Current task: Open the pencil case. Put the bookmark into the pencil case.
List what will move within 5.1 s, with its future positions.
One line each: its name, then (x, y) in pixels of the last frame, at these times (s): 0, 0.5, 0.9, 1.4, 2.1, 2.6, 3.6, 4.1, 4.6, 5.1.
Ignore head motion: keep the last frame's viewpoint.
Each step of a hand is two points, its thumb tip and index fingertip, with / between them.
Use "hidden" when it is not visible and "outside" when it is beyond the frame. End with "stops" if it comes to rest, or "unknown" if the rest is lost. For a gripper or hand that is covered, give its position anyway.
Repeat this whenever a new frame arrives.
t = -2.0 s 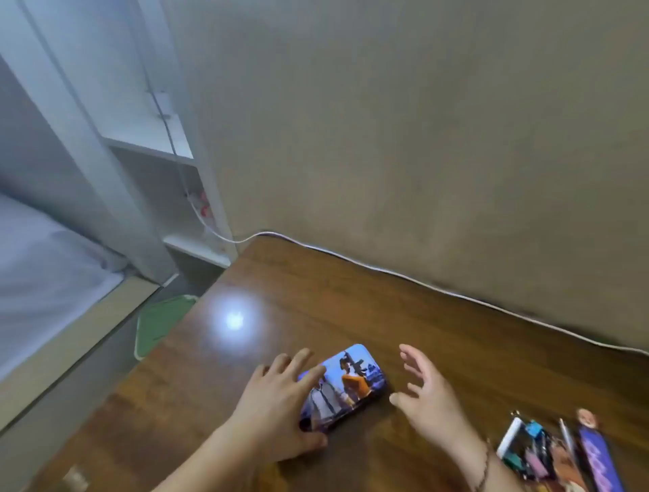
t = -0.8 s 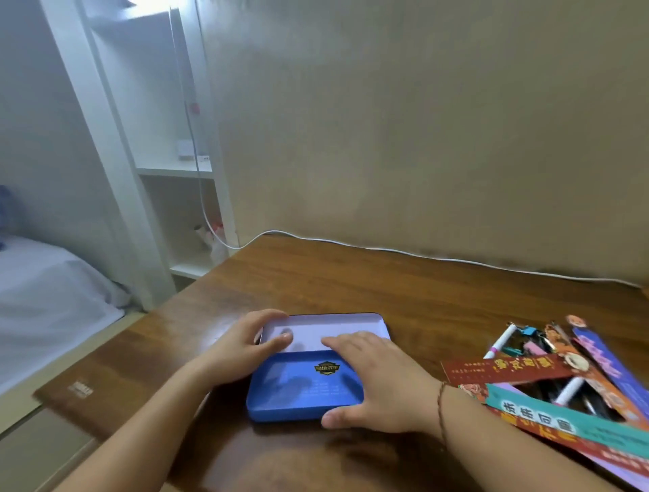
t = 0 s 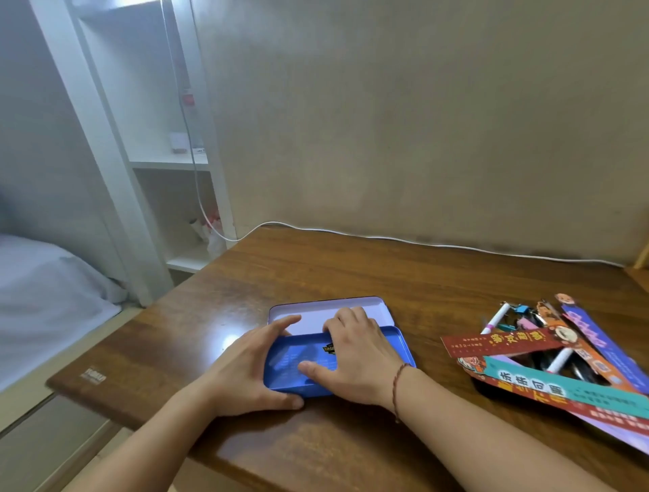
blue tin pencil case: (330, 343) (327, 338) (327, 338) (328, 367) (337, 319) (348, 319) stops
blue inner tray: (335, 360) (335, 354) (336, 352) (343, 327) (365, 403) (368, 394) stops
teal bookmark: (558, 385) (558, 385) (558, 385) (558, 385) (558, 385) (538, 383) (438, 325) (451, 329) (492, 337) (471, 409)
red bookmark: (558, 403) (558, 403) (558, 403) (558, 403) (558, 403) (558, 403) (542, 389) (602, 354) (510, 351) (463, 333)
lilac bookmark: (613, 432) (613, 432) (613, 432) (613, 432) (613, 432) (613, 432) (613, 432) (613, 432) (613, 432) (586, 401)
left hand: (302, 403)/(302, 315) (301, 398)/(294, 304) (303, 398)/(293, 303) (300, 398)/(282, 294) (317, 328)/(318, 302) (509, 302)/(511, 293) (436, 280)/(466, 290) (443, 279)/(486, 294) (514, 305)/(550, 329) (448, 283)/(481, 299)
right hand: (301, 362)/(325, 336) (298, 346)/(319, 324) (299, 333)/(318, 319) (326, 291)/(334, 296) (364, 349)/(369, 342) (548, 382)/(561, 375) (535, 385)/(550, 376) (589, 330)/(585, 328) (514, 336)/(510, 343) (554, 385)/(586, 392)

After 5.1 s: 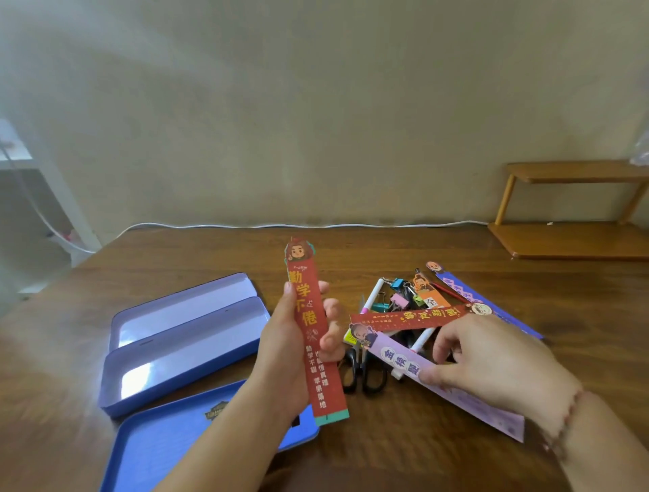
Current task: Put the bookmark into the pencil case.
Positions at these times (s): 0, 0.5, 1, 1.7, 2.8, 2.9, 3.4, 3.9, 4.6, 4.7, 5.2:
teal bookmark: (330, 417) (369, 422) hidden hidden hidden hidden hidden hidden hidden hidden hidden
red bookmark: (315, 333) (342, 335) hidden hidden hidden hidden hidden hidden hidden hidden hidden
lilac bookmark: (434, 380) (389, 329) (333, 336) (312, 304) (345, 307) (348, 308) hidden hidden hidden hidden hidden
dark red bookmark: (418, 318) (418, 318) (418, 318) (402, 319) (364, 296) (366, 299) (346, 293) (346, 297) hidden hidden hidden
orange bookmark: (432, 296) (432, 296) (432, 296) (432, 296) (432, 296) (432, 296) (456, 319) (478, 341) (383, 313) (383, 313) (364, 304)
left hand: (298, 277)/(334, 289) (324, 289)/(364, 292) (309, 284)/(351, 286) (302, 285)/(335, 285) (348, 300)/(391, 303) (352, 301)/(392, 302) (340, 294)/(385, 318) (336, 297)/(384, 326) (375, 317)/(419, 346) (374, 317)/(417, 353) (359, 309)/(401, 342)
right hand: (408, 369)/(438, 367) (390, 314)/(389, 326) (336, 383)/(357, 352) (385, 320)/(384, 303) (367, 320)/(378, 299) (365, 325)/(376, 303) (431, 282)/(430, 279) (463, 322)/(474, 330) (391, 302)/(394, 305) (390, 304)/(384, 310) (499, 320)/(514, 320)

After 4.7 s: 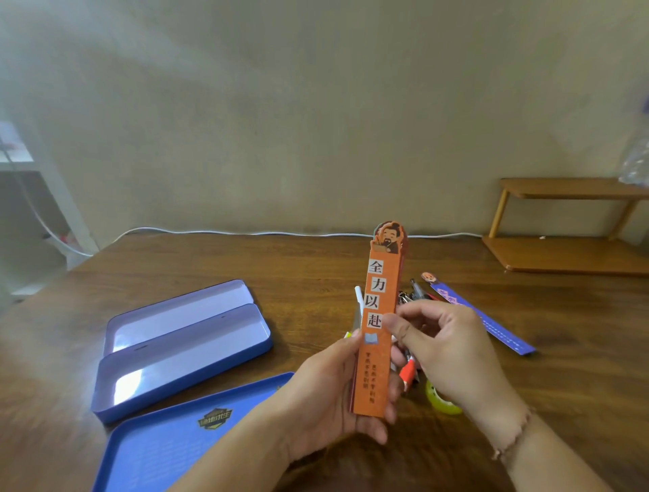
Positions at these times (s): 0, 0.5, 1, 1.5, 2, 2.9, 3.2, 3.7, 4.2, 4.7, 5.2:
blue tin pencil case: (182, 348) (182, 348) (182, 348) (182, 348) (182, 348) (182, 348) (182, 348) (182, 348) (168, 344) (158, 346) (146, 348)
orange bookmark: (378, 323) (359, 313) (350, 307) (371, 280) hidden hidden hidden hidden hidden hidden hidden
blue-purple bookmark: (481, 317) (469, 304) (365, 279) (380, 315) (408, 347) (382, 353) (347, 365) (279, 371) (167, 349) (148, 360) (143, 357)
left hand: (369, 326)/(411, 362) (355, 317)/(395, 351) (348, 312)/(398, 325) (364, 324)/(408, 358) (387, 352)/(416, 407) (355, 336)/(375, 376) (337, 338)/(348, 383) (259, 393)/(270, 350) (134, 407)/(133, 320) (136, 417)/(135, 328) (138, 413)/(142, 340)
right hand: (385, 313)/(379, 319) (492, 331)/(506, 331) (378, 315)/(378, 322) (382, 319)/(397, 285) (432, 291)/(449, 255) (413, 330)/(427, 310) (378, 363)/(376, 353) (325, 393)/(318, 363) (215, 334)/(207, 332) (191, 349)/(187, 346) (175, 348)/(186, 338)

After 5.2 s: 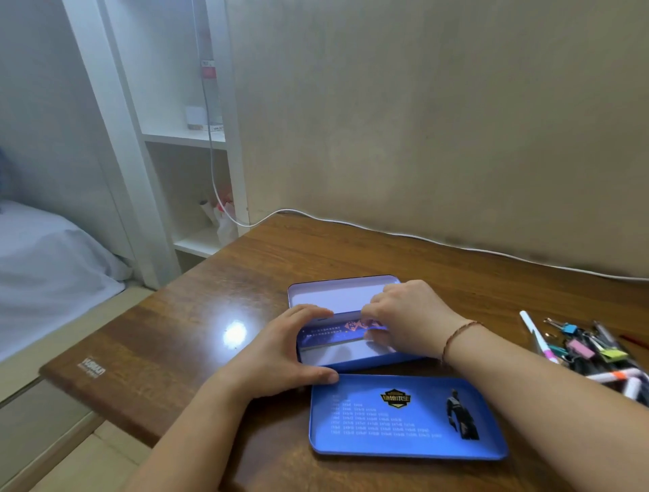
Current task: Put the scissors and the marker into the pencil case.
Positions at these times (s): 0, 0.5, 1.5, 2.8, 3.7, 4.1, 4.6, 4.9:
blue tin pencil case: (350, 321) (392, 347) stops
blue-purple bookmark: (350, 328) (396, 354) stops
black-handled scissors: (539, 403) (539, 403) (521, 385) (351, 366) (369, 373) stops
white marker with red cap: (631, 421) (631, 421) (631, 421) (631, 421) (634, 418) (475, 359) (364, 346) (374, 346)
left hand: (338, 376)/(334, 311) (340, 384)/(339, 319) (348, 397)/(350, 318) (313, 343)/(332, 317) (338, 304)/(352, 298) (341, 330)/(350, 330) (340, 338)/(346, 336) (338, 342)/(346, 339)
right hand: (360, 326)/(363, 320) (577, 395)/(576, 389) (563, 390)/(528, 383) (363, 352)/(352, 332) (624, 433)/(607, 415) (466, 370)/(464, 355) (358, 342)/(357, 333) (403, 328)/(415, 331)

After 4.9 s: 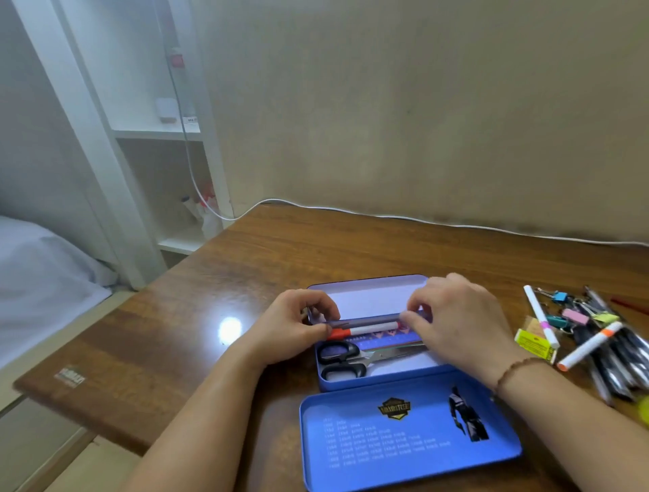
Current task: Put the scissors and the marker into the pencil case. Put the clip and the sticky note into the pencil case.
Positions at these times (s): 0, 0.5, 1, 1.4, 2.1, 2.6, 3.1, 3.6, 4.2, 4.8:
white marker with orange band: (589, 346) (589, 346) (593, 349) (587, 356) (379, 331) (398, 329) (424, 329) stops
white marker with pink band: (540, 317) (540, 317) (540, 317) (540, 317) (540, 317) (534, 309) (529, 302) (408, 339) (444, 334) (444, 334)
left hand: (328, 329)/(337, 325) (327, 327)/(334, 323) (337, 325)/(344, 318) (343, 328)/(345, 320) (351, 330)/(354, 331) (347, 327)/(353, 324) (346, 335)/(361, 337) (348, 327)/(358, 331) (353, 325)/(355, 319) (572, 330)/(558, 308)
right hand: (394, 309)/(407, 311) (410, 308)/(410, 313) (613, 351)/(584, 334) (593, 352)/(593, 349) (393, 323)/(387, 318) (464, 296)/(476, 306) (532, 312)/(548, 329) (432, 326)/(427, 322) (500, 297)/(472, 293) (593, 321)/(580, 292)

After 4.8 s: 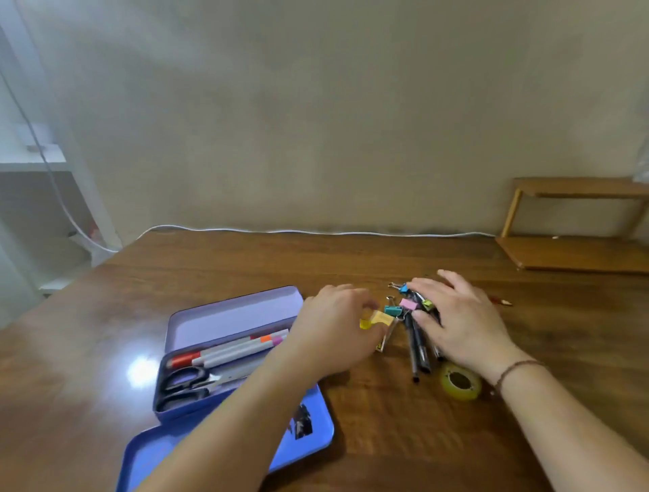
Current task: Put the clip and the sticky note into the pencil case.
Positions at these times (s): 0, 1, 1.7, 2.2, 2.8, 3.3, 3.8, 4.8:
pink binder clip: (408, 303) (417, 300) (303, 328) stops
yellow binder clip: (428, 303) (428, 303) (428, 303) (428, 303) (333, 342) (311, 364) stops
teal binder clip: (393, 309) (393, 309) (393, 309) (393, 309) (393, 309) (393, 309) (393, 309) (317, 343)
left hand: (382, 319)/(379, 300) (286, 376)/(292, 300) (282, 343)/(300, 329) (291, 341)/(313, 324) (297, 346)/(315, 325) (299, 352)/(315, 322) (298, 349)/(318, 318) (300, 313)/(319, 295)
right hand: (412, 306)/(406, 283) (421, 310)/(416, 293) (310, 313)/(299, 316) (439, 292)/(426, 278) (345, 345)/(337, 340) (324, 365)/(311, 361) (307, 357)/(309, 344) (338, 337)/(321, 339)

